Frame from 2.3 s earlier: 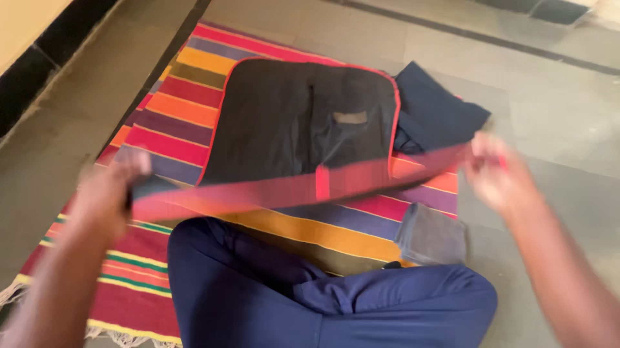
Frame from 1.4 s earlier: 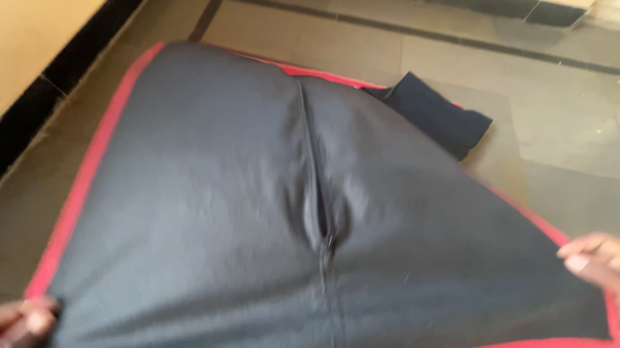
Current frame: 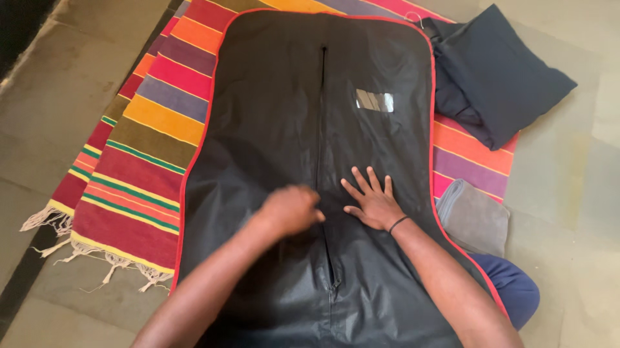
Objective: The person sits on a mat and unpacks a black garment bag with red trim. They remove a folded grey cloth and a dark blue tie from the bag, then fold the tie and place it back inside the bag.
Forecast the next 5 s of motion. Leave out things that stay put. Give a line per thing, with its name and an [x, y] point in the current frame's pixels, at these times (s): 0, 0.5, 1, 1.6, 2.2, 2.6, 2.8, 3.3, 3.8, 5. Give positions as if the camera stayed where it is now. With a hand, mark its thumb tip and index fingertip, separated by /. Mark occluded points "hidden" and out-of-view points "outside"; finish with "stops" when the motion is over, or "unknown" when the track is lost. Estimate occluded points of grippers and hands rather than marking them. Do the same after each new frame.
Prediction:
black garment bag with red trim: [320, 184] [318, 177] [318, 179] [328, 169] [320, 161] [319, 154] [321, 156] [322, 159] [323, 145] [322, 136]
left hand: [319, 220]/[311, 206] [330, 169]/[312, 166] [330, 177]/[320, 179] [340, 181]/[332, 166] [344, 181]/[336, 166] [345, 173]/[336, 164] [344, 173]/[337, 165] [342, 151]/[339, 147] [267, 66]/[264, 50] [315, 77]/[293, 48]
right hand: [345, 209]/[343, 180] [337, 211]/[343, 176] [347, 147]/[349, 142] [342, 126]/[344, 125] [320, 117]/[323, 113] [265, 32]/[232, 20] [268, 72]/[277, 48] [333, 146]/[333, 119] [322, 145]/[324, 118] [323, 144]/[326, 116]

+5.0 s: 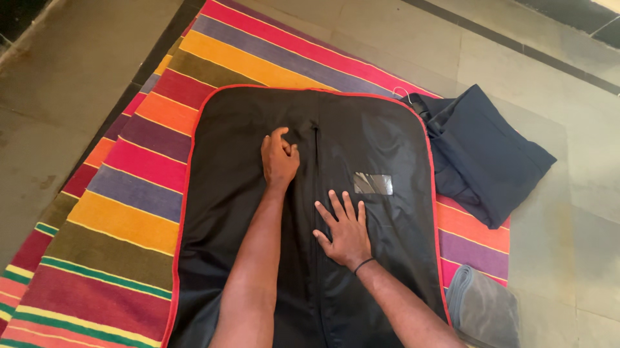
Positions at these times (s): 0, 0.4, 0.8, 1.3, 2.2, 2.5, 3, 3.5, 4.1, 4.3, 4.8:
left hand: [301, 152]/[278, 123] [318, 150]/[296, 123] [319, 158]/[293, 119] [295, 122]/[269, 93] [223, 118]/[209, 101] [297, 136]/[286, 111] [284, 128]/[286, 113] [290, 127]/[286, 117] [291, 150]/[295, 146] [302, 146]/[299, 134] [302, 138]/[299, 136]
right hand: [315, 233]/[318, 202] [313, 234]/[318, 201] [307, 197]/[311, 170] [310, 199]/[314, 170] [308, 200]/[313, 172] [307, 203]/[311, 174] [314, 197]/[326, 174] stops

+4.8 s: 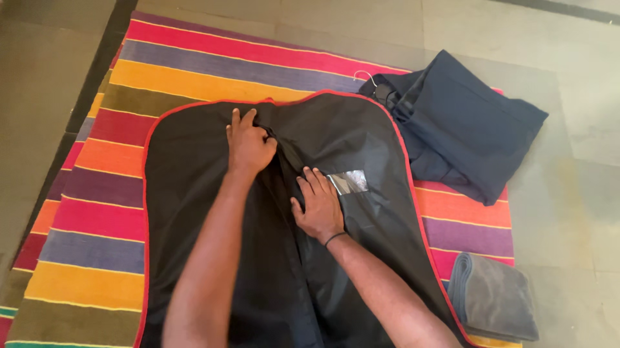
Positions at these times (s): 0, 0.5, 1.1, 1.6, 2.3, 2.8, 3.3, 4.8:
black garment bag with red trim: [289, 224] [287, 232] [286, 240] [286, 232] [298, 297] stops
dark blue dotted tie: hidden [47, 198] [282, 290] [286, 270] [293, 266] [285, 285] [365, 347] [362, 196]
left hand: [269, 140]/[265, 139] outside [255, 247]/[264, 255] [246, 228]/[256, 235] [259, 220]/[264, 233] [237, 243]/[249, 250] [381, 317]/[368, 230] unknown
right hand: [295, 201]/[300, 177] [290, 201]/[296, 177] [292, 198]/[297, 175] [294, 183]/[300, 171] [315, 126]/[312, 118] [341, 311]/[330, 290] [370, 297]/[349, 266] [446, 246]/[443, 208]

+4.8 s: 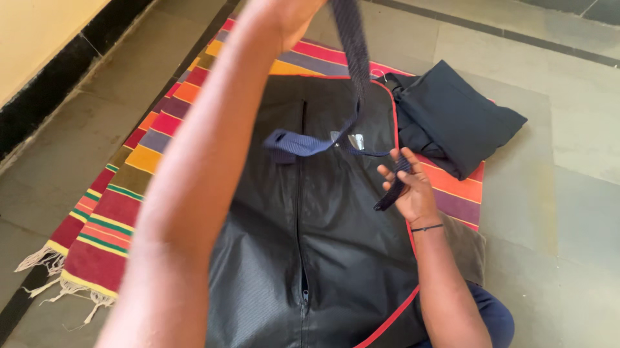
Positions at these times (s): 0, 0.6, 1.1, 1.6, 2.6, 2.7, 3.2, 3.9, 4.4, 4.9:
dark blue dotted tie: [344, 130] [313, 163] [311, 176] [306, 171] [309, 175] [309, 177] [302, 172] [293, 173] stops
right hand: [400, 174]/[403, 150] [343, 186]/[336, 158] [328, 212]/[321, 207] [325, 203]/[322, 209] [325, 200]/[325, 209] [333, 193]/[328, 200] [338, 187]/[330, 170] [323, 216]/[336, 189] [309, 205]/[316, 180] [312, 207]/[311, 188]

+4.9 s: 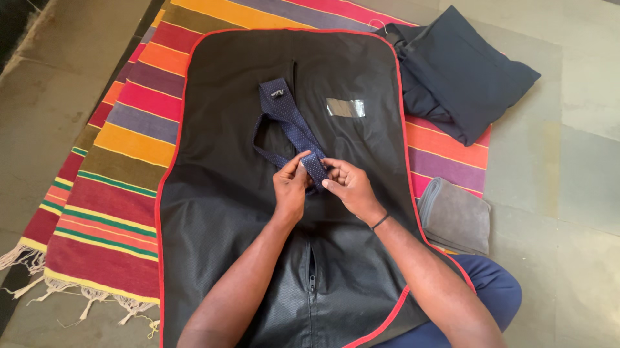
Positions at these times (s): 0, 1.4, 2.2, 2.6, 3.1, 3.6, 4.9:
left hand: [304, 163]/[310, 153] [306, 158]/[312, 163] [310, 164]/[315, 166] [328, 173]/[323, 163] [327, 169]/[325, 162] [322, 165]/[332, 162] [318, 170]/[327, 176]
right hand: [324, 183]/[322, 161] [323, 181]/[323, 172] [327, 168]/[328, 164] [335, 162]/[334, 159] [336, 162]/[329, 158] [334, 169]/[324, 172] [337, 168]/[333, 160]

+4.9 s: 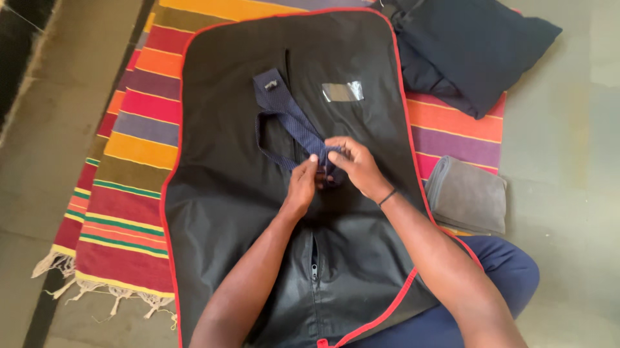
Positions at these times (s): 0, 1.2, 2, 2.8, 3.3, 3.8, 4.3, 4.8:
dark blue dotted tie: [302, 133] [311, 142] [343, 94] [331, 109] [324, 105] [324, 102] [316, 102] [314, 101]
left hand: [314, 155]/[326, 159] [262, 148]/[264, 140] [367, 154]/[365, 116] [336, 171]/[321, 146] [320, 159]/[319, 143] [315, 155]/[313, 140] [315, 154]/[312, 130] [320, 155]/[316, 126]
right hand: [332, 153]/[328, 144] [553, 85]/[543, 72] [401, 115]/[408, 108] [336, 148]/[337, 134] [340, 149]/[336, 137] [336, 155]/[338, 144] [324, 162]/[328, 149] [331, 159]/[327, 148]

